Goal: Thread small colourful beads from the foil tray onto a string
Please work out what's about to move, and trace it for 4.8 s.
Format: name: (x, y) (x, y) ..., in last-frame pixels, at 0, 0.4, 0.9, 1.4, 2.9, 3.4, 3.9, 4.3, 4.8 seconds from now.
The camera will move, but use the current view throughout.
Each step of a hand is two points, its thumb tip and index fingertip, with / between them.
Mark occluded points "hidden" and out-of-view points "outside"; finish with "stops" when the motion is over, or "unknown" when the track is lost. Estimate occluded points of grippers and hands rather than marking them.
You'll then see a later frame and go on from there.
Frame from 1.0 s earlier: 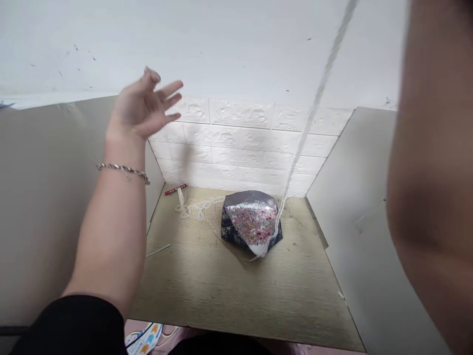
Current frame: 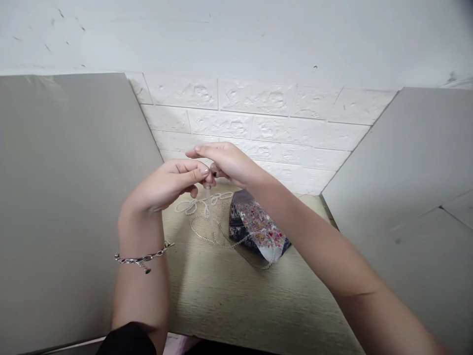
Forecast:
white beaded string: (207, 205) (207, 206) (205, 202) (204, 209) (199, 212) (197, 212) (197, 212) (199, 211) (201, 210)
left hand: (210, 172)/(209, 184) (200, 148)/(205, 159) (175, 155)/(177, 161) (199, 195)/(193, 200) unknown
right hand: (197, 148)/(186, 155) (217, 191)/(207, 194) (249, 235)/(243, 235) (245, 212)/(247, 220) (209, 153)/(213, 159) (213, 124)/(211, 137) (273, 122)/(262, 137) (236, 221)/(236, 229) (223, 206)/(223, 212)

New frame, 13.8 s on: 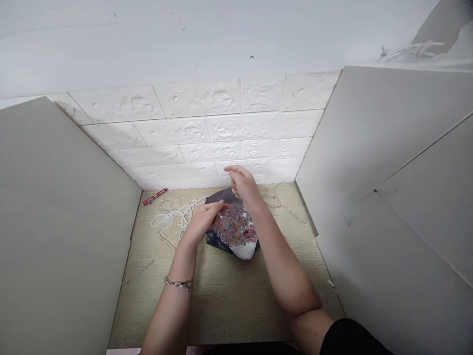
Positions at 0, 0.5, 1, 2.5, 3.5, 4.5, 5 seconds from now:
white beaded string: (176, 218) (174, 220) (187, 222) (179, 222) stops
left hand: (226, 200)/(232, 211) (206, 195)/(213, 195) (186, 199)/(191, 207) (226, 206)/(228, 215) (231, 212)/(231, 221) (235, 217)/(233, 227) (284, 277)/(276, 273)
right hand: (231, 173)/(224, 172) (222, 205)/(216, 202) (237, 212)/(235, 215) unknown

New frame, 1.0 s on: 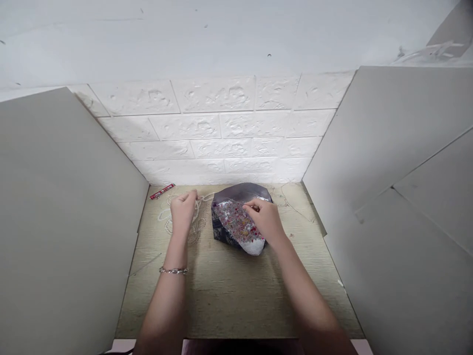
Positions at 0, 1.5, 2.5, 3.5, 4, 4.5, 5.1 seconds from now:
left hand: (196, 192)/(200, 200) (236, 200)/(237, 209) (240, 207)/(240, 216) (244, 212)/(241, 222) (295, 271)/(285, 268) (305, 288)/(292, 283) (301, 285)/(289, 281)

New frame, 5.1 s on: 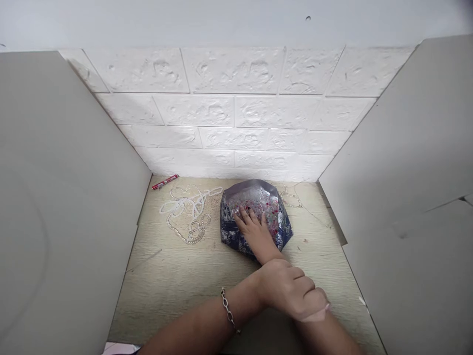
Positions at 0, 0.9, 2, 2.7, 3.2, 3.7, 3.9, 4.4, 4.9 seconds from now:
left hand: (324, 303)/(308, 296) (318, 290)/(304, 286) (316, 285)/(302, 282) (310, 276)/(298, 275) (303, 265)/(293, 266) (294, 256)/(294, 261) (296, 258)/(292, 264) (298, 257)/(292, 264) (300, 258)/(293, 263)
right hand: (242, 227)/(232, 214) (241, 222)/(243, 207) (242, 225)/(244, 203) (246, 215)/(249, 213) (245, 208)/(249, 215) unknown

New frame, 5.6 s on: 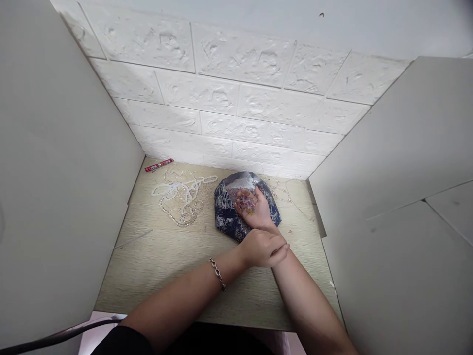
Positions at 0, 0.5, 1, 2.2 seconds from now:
right hand: (255, 188)/(246, 192) (249, 187)/(250, 201) (250, 185)/(251, 202) (262, 188)/(244, 184)

